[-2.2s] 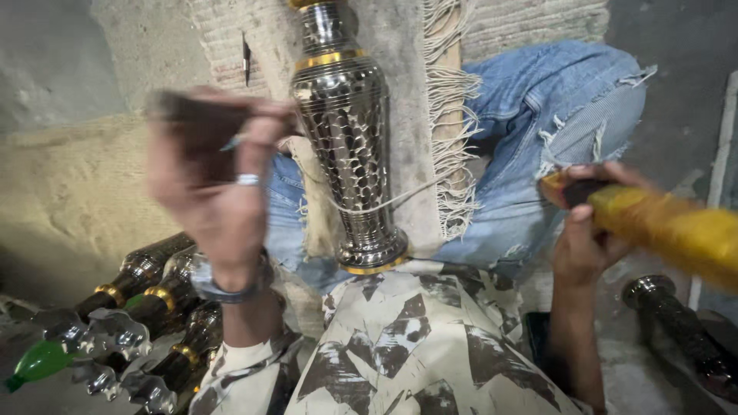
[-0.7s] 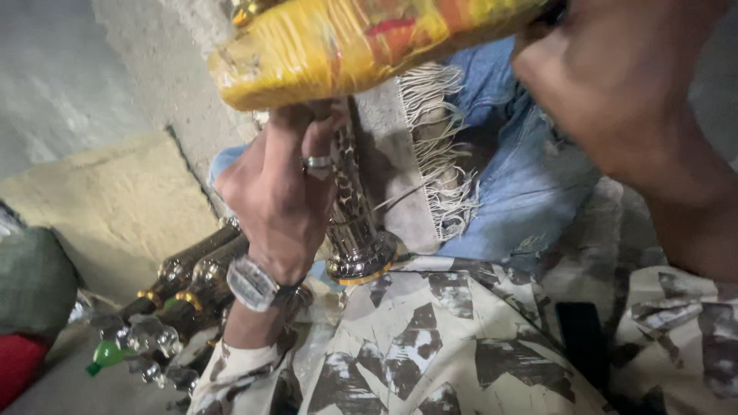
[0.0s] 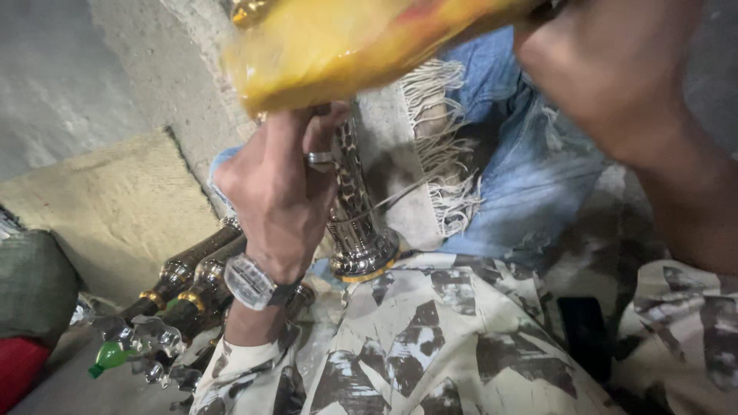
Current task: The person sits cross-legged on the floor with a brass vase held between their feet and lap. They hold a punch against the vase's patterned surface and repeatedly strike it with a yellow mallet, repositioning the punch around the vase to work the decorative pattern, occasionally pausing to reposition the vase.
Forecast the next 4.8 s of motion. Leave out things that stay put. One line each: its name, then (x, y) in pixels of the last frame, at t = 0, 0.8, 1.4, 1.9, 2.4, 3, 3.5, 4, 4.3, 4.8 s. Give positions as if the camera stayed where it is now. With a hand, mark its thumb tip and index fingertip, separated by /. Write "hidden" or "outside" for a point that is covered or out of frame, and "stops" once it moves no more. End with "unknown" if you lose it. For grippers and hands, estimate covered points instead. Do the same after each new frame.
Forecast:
yellow tape-wrapped mallet: (409, 29) (553, 43) (682, 56) (669, 118) (463, 35) (423, 46) (491, 9) (438, 31) (435, 14) outside
dark steel punch: hidden (324, 87) (210, 145) (302, 80) (311, 112) (311, 106) (310, 101) (306, 106) (311, 88) (312, 84)
left hand: (320, 114)/(316, 94) (321, 106)/(319, 71) (275, 121)/(212, 91) (327, 90)/(299, 56) (326, 105)/(303, 84) (312, 117)/(293, 94) (314, 112)/(296, 80) (321, 104)/(302, 70) (316, 102)/(304, 74) (318, 94)/(308, 66)
right hand: (536, 8)/(547, 7) (528, 28)/(547, 2) (602, 87)/(667, 34) (599, 132)/(680, 68) (565, 38)/(576, 10) (515, 41)/(516, 30) (508, 41)/(510, 16) (521, 34)/(511, 6) (503, 31)/(515, 7) (506, 41)/outside

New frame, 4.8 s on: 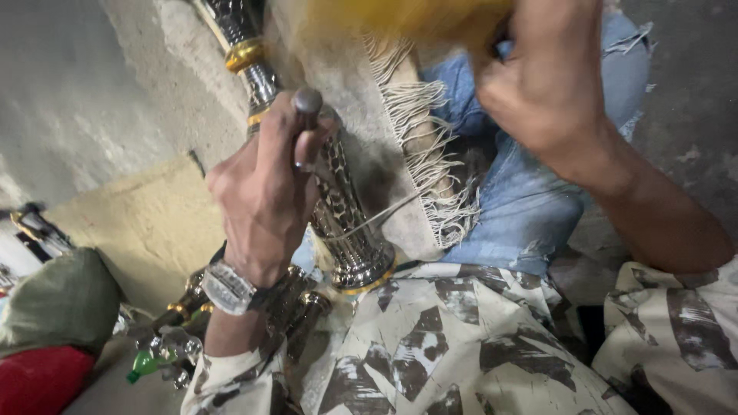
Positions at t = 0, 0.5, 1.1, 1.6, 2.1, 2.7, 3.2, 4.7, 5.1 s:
yellow tape-wrapped mallet: (432, 17) (495, 13) (502, 15) (456, 34) outside outside outside outside outside
dark steel punch: (304, 112) (311, 106) (318, 101) (307, 103) (164, 182) (204, 171) (209, 170) (346, 60) (324, 81)
left hand: (311, 120)/(300, 96) (313, 120)/(304, 93) (312, 122)/(307, 87) (284, 130)/(270, 92) (138, 144)/(94, 154) (193, 130)/(166, 135) (203, 130)/(177, 136) (359, 78)/(326, 39) (333, 100)/(307, 71)
right hand: (494, 55)/(494, 15) (488, 40)/(483, 7) (484, 46)/(492, 15) (512, 50)/outside (695, 75)/(718, 55) outside outside outside outside

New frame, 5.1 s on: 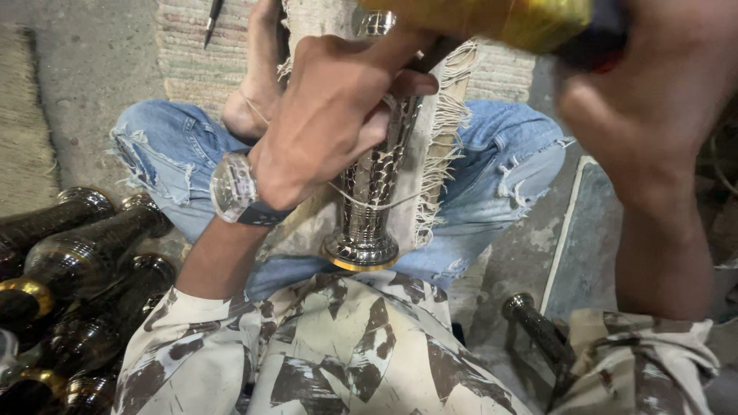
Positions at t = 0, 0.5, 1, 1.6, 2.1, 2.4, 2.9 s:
yellow tape-wrapped mallet: (519, 21) (626, 25) (700, 41) (703, 19) (706, 3) (581, 14) (694, 19)
dark steel punch: (429, 55) (436, 53) (311, 40) (416, 54) stops
left hand: (418, 75)/(427, 38) (409, 92)/(432, 27) (373, 55)/(382, 26) (405, 80)/(402, 30) (416, 84)/(406, 40) (416, 88)/(405, 46) (401, 81)/(403, 34)
right hand: (578, 67)/(657, 25) (586, 68)/(651, 25) (606, 106)/(646, 73) (703, 148)/(704, 128) (657, 81)/(654, 61) (637, 75)/(641, 36) (615, 76)/(630, 18)

